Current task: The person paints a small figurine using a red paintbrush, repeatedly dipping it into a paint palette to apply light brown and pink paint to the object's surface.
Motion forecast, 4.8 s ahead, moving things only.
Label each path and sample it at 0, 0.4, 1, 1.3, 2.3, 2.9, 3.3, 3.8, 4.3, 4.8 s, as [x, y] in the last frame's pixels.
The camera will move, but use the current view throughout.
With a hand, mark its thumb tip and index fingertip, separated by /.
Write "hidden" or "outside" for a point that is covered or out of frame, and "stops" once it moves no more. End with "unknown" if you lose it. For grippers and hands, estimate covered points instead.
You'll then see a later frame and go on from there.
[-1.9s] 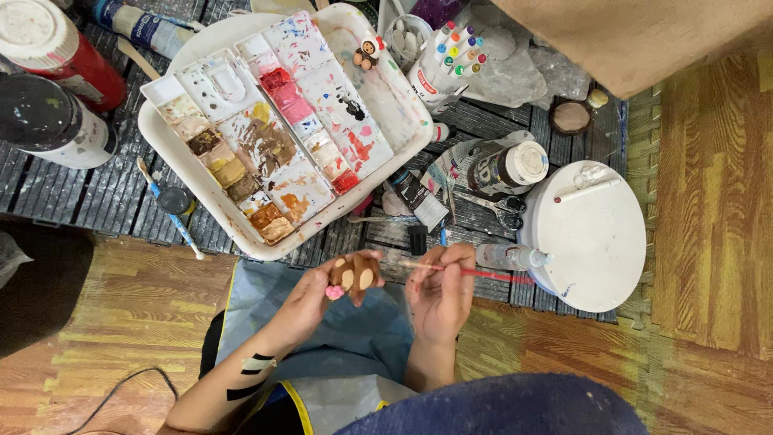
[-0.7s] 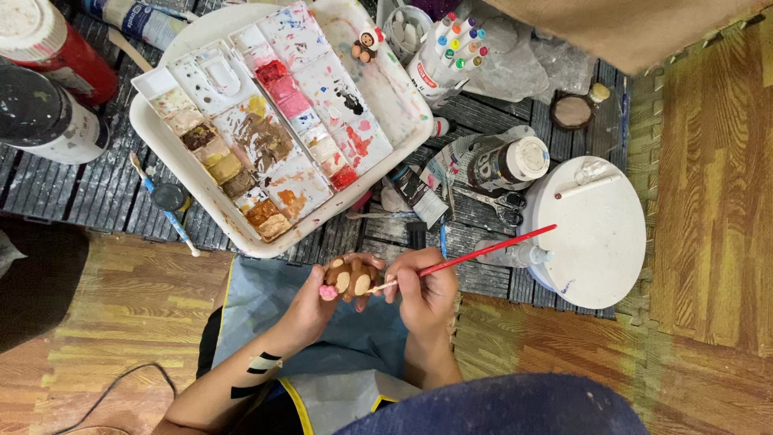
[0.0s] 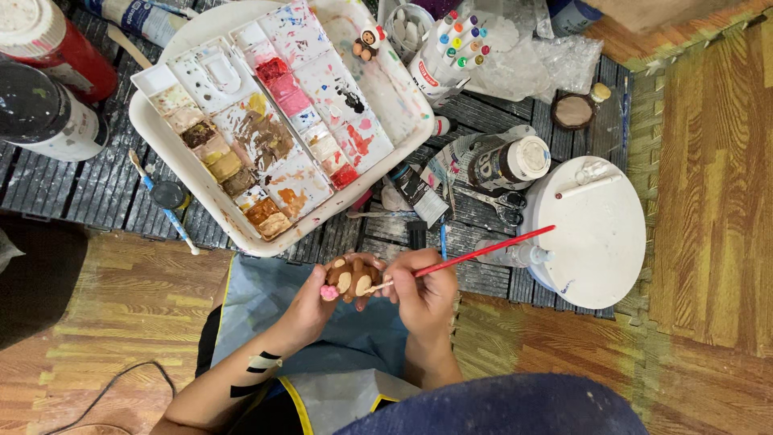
brown figurine with pink flower: [350, 280] [350, 281] [348, 280] [348, 281] [348, 281] [349, 278] [344, 274] [344, 272] [343, 273] [194, 245]
red paintbrush: [460, 259] [458, 255] [465, 259] [461, 259] [462, 261] [464, 266] [464, 298] [437, 320] [431, 324] [383, 265]
left hand: [317, 260]/[378, 266] [318, 259]/[378, 265] [316, 260]/[376, 265] [314, 260]/[377, 266] [316, 260]/[375, 266] [317, 260]/[375, 262] [310, 259]/[372, 258] [309, 262]/[366, 250] [305, 264]/[366, 251] [136, 250]/[219, 210]
right hand: [401, 267]/[400, 269] [399, 264]/[398, 269] [400, 264]/[399, 267] [395, 266]/[397, 269] [394, 265]/[394, 269] [401, 268]/[399, 270] [422, 291]/[414, 283] [392, 284]/[402, 281] [381, 287]/[397, 285] [352, 245]/[356, 241]

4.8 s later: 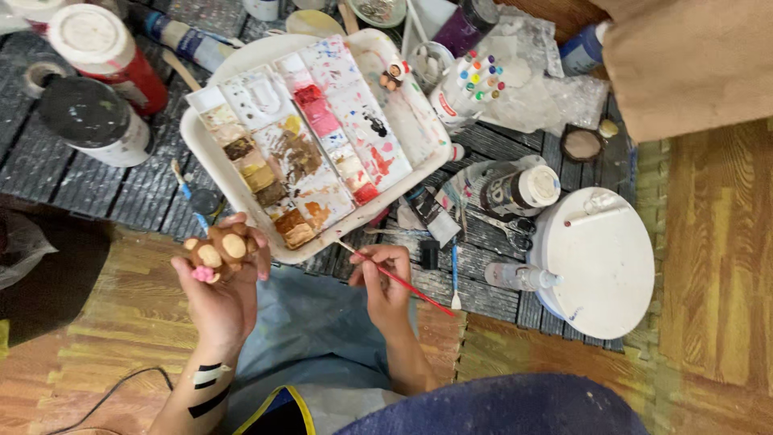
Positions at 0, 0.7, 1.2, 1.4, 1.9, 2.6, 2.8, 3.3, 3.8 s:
brown figurine with pink flower: [221, 251] [244, 252] [245, 253] stops
red paintbrush: [396, 278] [370, 229] [369, 246] [369, 239] [368, 235] [368, 240] [369, 245] [367, 236] [366, 246]
left hand: [169, 253]/[245, 220] [204, 265]/[253, 224] [208, 264]/[253, 223] [213, 268]/[253, 224] [214, 270]/[254, 224] [220, 269]/[255, 222] stops
right hand: [367, 257]/[371, 254] [358, 217]/[352, 214] [356, 235]/[356, 227] [364, 238]/[361, 230] [363, 235]/[357, 229] [359, 246]/[353, 239] [363, 253]/[353, 247] [358, 240]/[357, 233] [359, 251]/[348, 246]

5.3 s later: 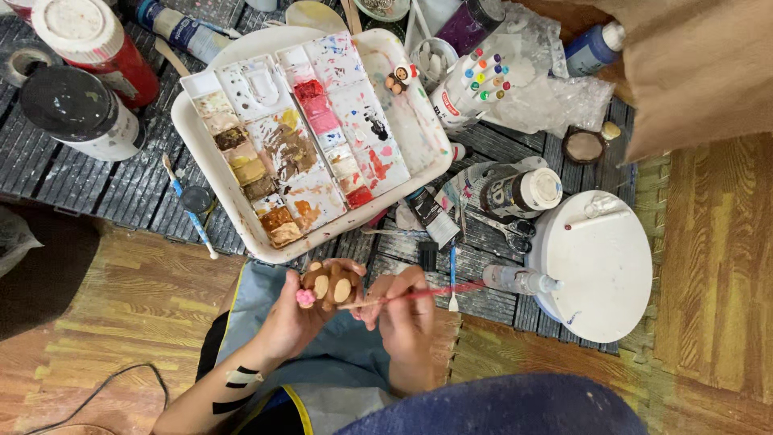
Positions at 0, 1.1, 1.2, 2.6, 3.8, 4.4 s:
brown figurine with pink flower: [329, 285] [357, 294] [357, 293] [351, 289] [355, 296] [356, 296]
red paintbrush: [413, 295] [465, 308] [465, 307] [471, 305] [464, 299] [465, 300]
left hand: [287, 267]/[357, 272] [326, 287]/[378, 274] [326, 286]/[379, 274] [317, 270]/[378, 275] [324, 274]/[381, 285] [327, 275]/[383, 283]
right hand: [399, 294]/[393, 295] [432, 303]/[421, 294] [435, 301]/[424, 292] [436, 297]/[429, 295] [422, 294]/[417, 294] [421, 298]/[413, 296]

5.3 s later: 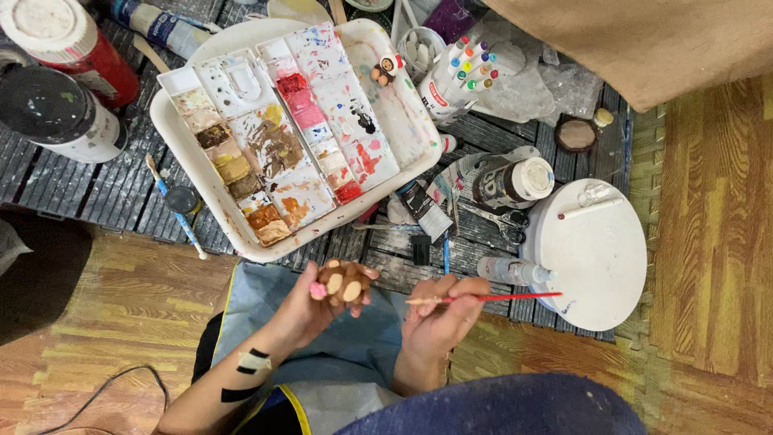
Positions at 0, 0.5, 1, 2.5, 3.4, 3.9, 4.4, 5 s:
brown figurine with pink flower: [342, 284] [333, 297] [341, 299] [347, 301] stops
red paintbrush: [483, 297] [430, 286] [427, 288] [424, 275] [424, 277] [436, 280] [435, 286] [435, 287]
left hand: [314, 254]/[368, 273] [319, 258]/[354, 294] [326, 265]/[362, 292] [337, 264]/[367, 303] stops
right hand: [475, 301]/[454, 292] [390, 288]/[385, 285] [378, 285]/[375, 285] [385, 284]/[392, 276] [386, 289]/[394, 284] [397, 286]/[406, 283] [386, 291]/[397, 287] [386, 289]/[397, 285]

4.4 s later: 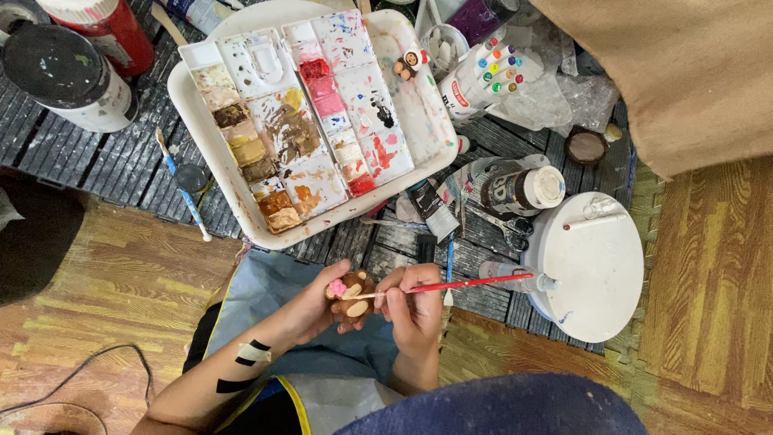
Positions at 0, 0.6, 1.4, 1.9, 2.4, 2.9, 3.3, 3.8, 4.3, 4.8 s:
red paintbrush: [442, 286] [443, 287] [450, 284] [455, 288] [456, 294] [456, 297] [456, 298] [455, 296] [454, 296] [448, 299]
right hand: [393, 288]/[404, 285] [393, 286]/[404, 283] [399, 282]/[412, 280] [408, 284]/[418, 283] [403, 284]/[416, 285] [403, 287]/[417, 286] [402, 287]/[416, 287] [402, 286]/[416, 285] [402, 288]/[415, 287] [391, 291]/[403, 288]

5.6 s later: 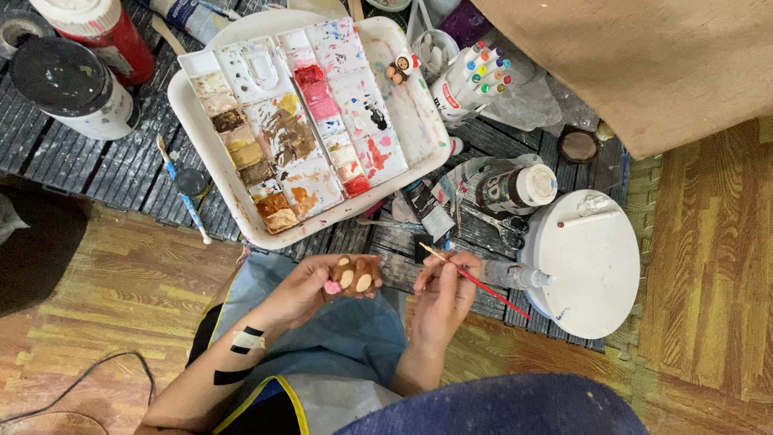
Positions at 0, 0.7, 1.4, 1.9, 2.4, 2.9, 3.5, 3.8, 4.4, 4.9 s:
brown figurine with pink flower: [353, 277] [331, 260] [340, 251] [323, 256] [245, 278] [246, 263] [248, 251] [242, 252] [244, 253] [236, 249]
red paintbrush: [475, 280] [454, 281] [458, 285] [458, 264] [431, 263] [422, 264] [391, 223] [394, 210] [389, 211] [385, 197]
left hand: [322, 267]/[374, 264] [317, 227]/[351, 257] [322, 229]/[359, 242] [300, 231]/[345, 247] [209, 259]/[271, 263] [201, 254]/[273, 242] [210, 247]/[270, 234] [205, 245]/[267, 234] [203, 245]/[267, 234] [186, 242]/[261, 229]
right hand: [454, 265]/[455, 261] [423, 262]/[426, 263] [426, 260]/[431, 259] [429, 247]/[423, 249] [395, 250]/[389, 249] [382, 245]/[374, 249] [350, 208]/[348, 209] [358, 204]/[351, 208] [352, 209]/[353, 207] [351, 200]/[345, 197]

